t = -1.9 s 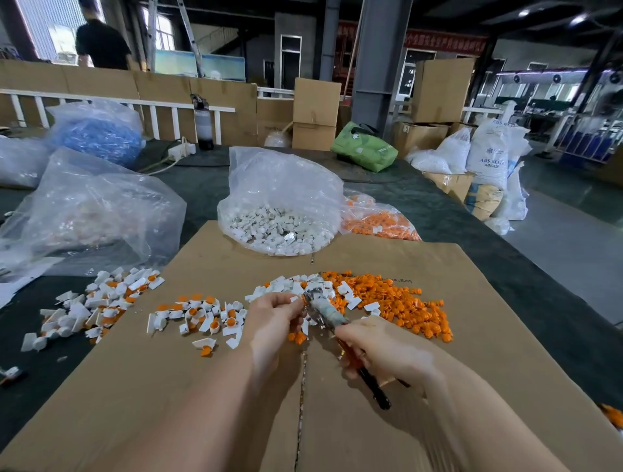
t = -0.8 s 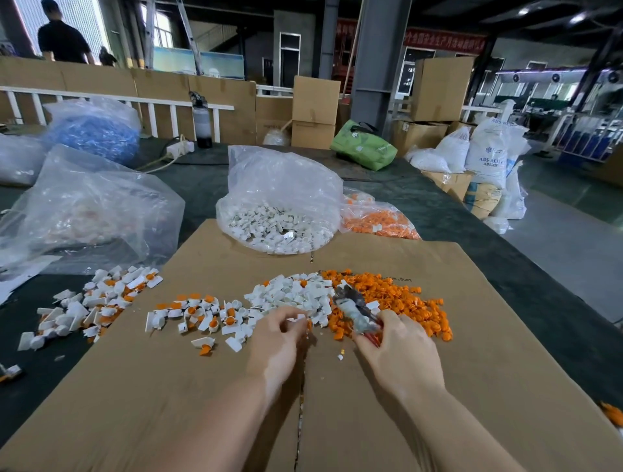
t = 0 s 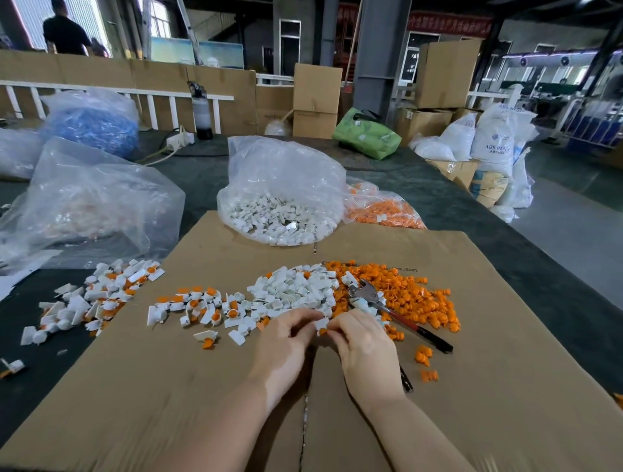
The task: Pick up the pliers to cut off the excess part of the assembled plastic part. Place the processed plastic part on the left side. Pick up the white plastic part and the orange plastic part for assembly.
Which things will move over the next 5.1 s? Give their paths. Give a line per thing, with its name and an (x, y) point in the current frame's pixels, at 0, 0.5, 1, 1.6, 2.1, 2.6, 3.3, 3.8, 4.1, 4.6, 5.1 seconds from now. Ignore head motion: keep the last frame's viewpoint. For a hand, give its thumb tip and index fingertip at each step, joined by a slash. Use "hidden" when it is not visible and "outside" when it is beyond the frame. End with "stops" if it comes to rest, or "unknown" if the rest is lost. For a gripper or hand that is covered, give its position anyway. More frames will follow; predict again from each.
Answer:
assembled white and orange plastic part: (321, 327) (317, 332) (318, 335) (319, 332) (271, 304) hidden hidden hidden hidden hidden hidden
small white plastic part: hidden hidden hidden hidden hidden hidden hidden hidden hidden (262, 326) (319, 326)
left hand: (316, 323)/(328, 312) (326, 338)/(335, 316) (326, 342)/(335, 320) (327, 340)/(332, 318) (278, 305)/(283, 302) (239, 309)/(240, 299) (267, 319)/(264, 308) (270, 318)/(268, 306) (270, 318)/(268, 304) (257, 308)/(263, 307) (325, 332)/(320, 312)
right hand: (332, 334)/(332, 333) (328, 340)/(324, 334) (328, 337)/(331, 342) (329, 338)/(326, 336) (340, 331)/(335, 332) (338, 336)/(335, 336) (346, 336)/(341, 333) (393, 336)/(392, 329) (386, 320)/(378, 315) (357, 362)/(348, 344) (342, 322)/(338, 320)

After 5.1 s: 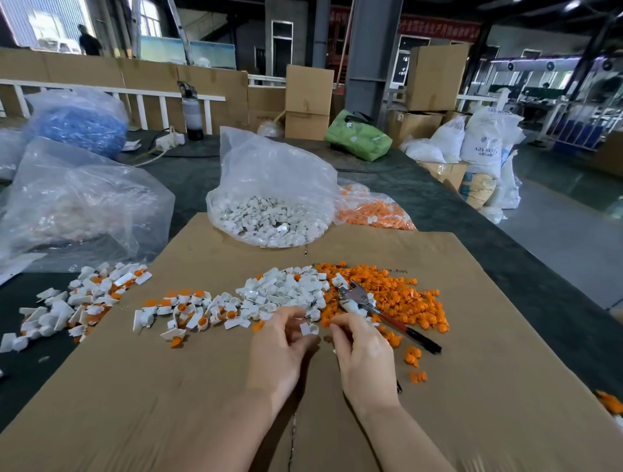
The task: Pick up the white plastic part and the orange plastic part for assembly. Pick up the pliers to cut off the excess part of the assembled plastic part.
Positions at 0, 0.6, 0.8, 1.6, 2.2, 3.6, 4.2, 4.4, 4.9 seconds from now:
red and black handled pliers: (380, 315) (380, 315) (380, 315) (380, 315) (380, 315) (328, 333) (334, 326) (338, 327) (334, 323)
small white plastic part: (309, 329) (310, 329) (315, 333) (308, 332) (308, 327) (291, 297) (298, 299) (302, 299) (295, 295)
left hand: (315, 334)/(310, 314) (306, 329)/(311, 324) (313, 330)/(318, 330) (306, 328)/(313, 323) (311, 330)/(308, 324) (288, 299)/(283, 298) (294, 305)/(292, 301) (298, 302)/(294, 301) (293, 301)/(289, 299)
right hand: (332, 324)/(328, 323) (321, 337)/(330, 346) (322, 341)/(334, 351) (315, 338)/(311, 318) (320, 336)/(320, 316) (323, 330)/(328, 352) (323, 336)/(335, 343) (327, 338)/(339, 348) (319, 330)/(342, 342)

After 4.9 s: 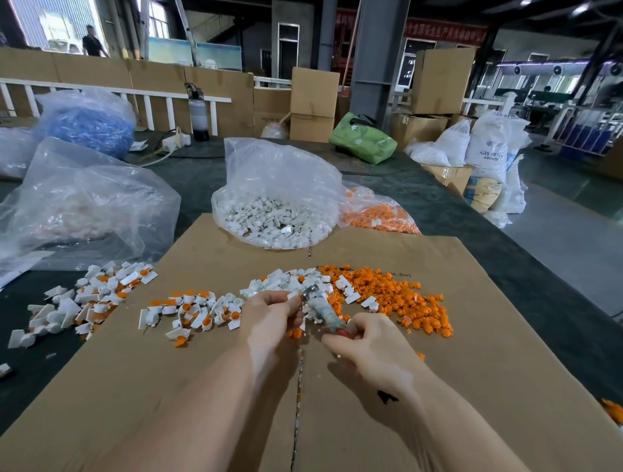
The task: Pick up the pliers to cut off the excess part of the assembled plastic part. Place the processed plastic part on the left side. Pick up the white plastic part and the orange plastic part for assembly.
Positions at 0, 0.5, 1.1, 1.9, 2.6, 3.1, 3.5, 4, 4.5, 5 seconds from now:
red and black handled pliers: (337, 326) (376, 323) stops
small white plastic part: (298, 297) (306, 325) (312, 332) (313, 340) (307, 329) hidden hidden hidden hidden hidden
small white plastic part: hidden hidden hidden hidden hidden hidden hidden (257, 316) (272, 315) (296, 327)
left hand: (296, 303)/(292, 301) (302, 315)/(306, 313) (323, 344)/(323, 316) (318, 346)/(327, 326) (318, 335)/(320, 319) (222, 306)/(228, 300) (244, 311)/(246, 298) (269, 319)/(266, 312) (264, 315)/(278, 303) (323, 342)/(333, 339)
right hand: (322, 333)/(345, 345) (358, 326)/(390, 315) (321, 338)/(319, 339) (318, 347)/(320, 349) (323, 337)/(318, 333) (338, 335)/(332, 332) (333, 349)/(322, 335) (302, 340)/(301, 333) (330, 350)/(310, 328) (336, 346)/(329, 340)

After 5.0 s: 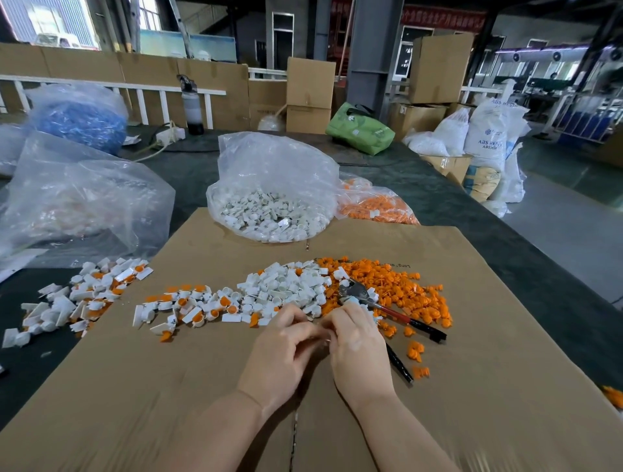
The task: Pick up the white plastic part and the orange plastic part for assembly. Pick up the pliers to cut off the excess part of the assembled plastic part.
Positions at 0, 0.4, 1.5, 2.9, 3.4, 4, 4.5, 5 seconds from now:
red and black handled pliers: (381, 315) (381, 315) (381, 315) (381, 315) (372, 312) (365, 304) (330, 338) (334, 334)
small white plastic part: (295, 320) (315, 330) (310, 322) (308, 321) (307, 319) (306, 310) (294, 295) (294, 294)
small orange plastic part: hidden hidden (318, 325) (314, 327) (315, 324) (310, 313) hidden hidden
left hand: (321, 334)/(332, 332) (315, 318)/(320, 307) (311, 326)/(312, 324) (308, 319)/(310, 320) (310, 318)/(308, 317) (307, 309)/(303, 313) (289, 297)/(291, 301) (290, 296)/(293, 300)
right hand: (335, 338)/(328, 333) (330, 319)/(329, 321) (320, 330)/(329, 339) (318, 331)/(312, 316) (357, 318)/(371, 296) (355, 304)/(375, 306) (328, 328)/(332, 350) (327, 346)/(329, 345)

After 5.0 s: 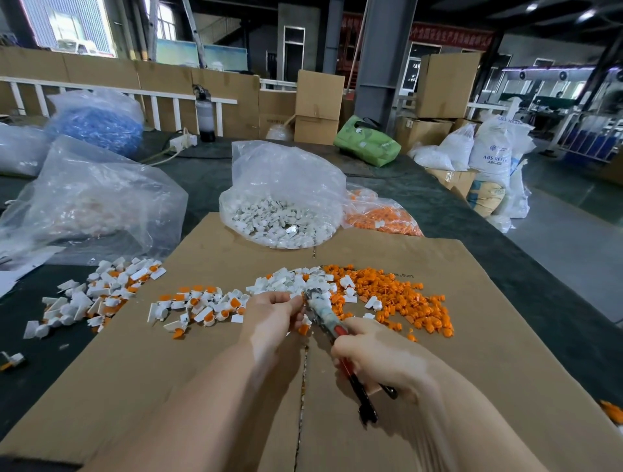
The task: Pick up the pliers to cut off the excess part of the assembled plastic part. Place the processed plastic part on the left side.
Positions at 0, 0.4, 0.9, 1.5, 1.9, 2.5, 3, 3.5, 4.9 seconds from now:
red and black handled pliers: (341, 337) (344, 336) (369, 327) (382, 318) stops
small white plastic part: (302, 298) (304, 301) (300, 315) (317, 326) (317, 326) (320, 334) (322, 337) (318, 331) hidden
small orange plastic part: hidden hidden (307, 319) (318, 332) (319, 333) hidden hidden (320, 336) hidden
left hand: (298, 300)/(300, 304) (301, 303)/(302, 310) (301, 314)/(300, 316) (312, 319)/(316, 320) (326, 342)/(324, 317) (326, 339)/(330, 319) (325, 338)/(331, 321) (326, 336)/(327, 318) (242, 306)/(251, 296)
right hand: (333, 348)/(335, 347) (342, 346)/(349, 345) (349, 335)/(371, 323) (337, 335)/(328, 317) (327, 334)/(324, 334) (324, 345)/(329, 344) (326, 350)/(332, 349) (326, 337)/(323, 333) (354, 341)/(340, 328)

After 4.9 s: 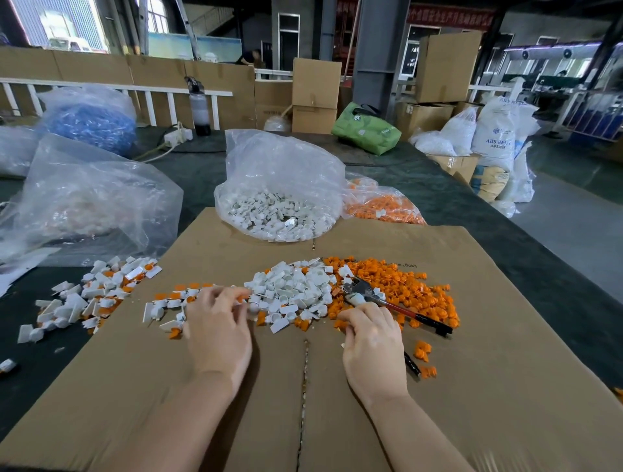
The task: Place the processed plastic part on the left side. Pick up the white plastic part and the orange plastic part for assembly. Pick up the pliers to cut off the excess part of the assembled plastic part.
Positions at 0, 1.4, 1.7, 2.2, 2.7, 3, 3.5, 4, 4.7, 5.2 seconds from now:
red and black handled pliers: (386, 310) (386, 310) (386, 310) (386, 310) (386, 310) (386, 310) (386, 310) (386, 310) (381, 311) (345, 321)
small white plastic part: hidden (298, 323) (316, 313) (310, 317) (326, 325) (317, 319) (315, 320) (316, 320) (315, 312) (304, 294)
small orange plastic part: hidden (317, 330) (320, 329) (324, 329) (329, 329) (323, 324) (322, 325) (324, 324) (322, 316) (309, 296)
left hand: (240, 302)/(248, 292) (305, 320)/(304, 308) (319, 313)/(329, 298) (314, 315)/(315, 301) (327, 332)/(331, 331) (314, 326)/(317, 311) (316, 323)/(321, 310) (320, 322)/(322, 313) (317, 314)/(318, 306) (306, 297)/(303, 291)
right hand: (356, 334)/(341, 322) (329, 336)/(330, 335) (343, 329)/(345, 332) (333, 322)/(336, 327) (333, 330)/(341, 336) (334, 320)/(330, 322) (326, 328)/(317, 311) (329, 329)/(319, 315) (375, 315)/(394, 304) (337, 318)/(354, 340)

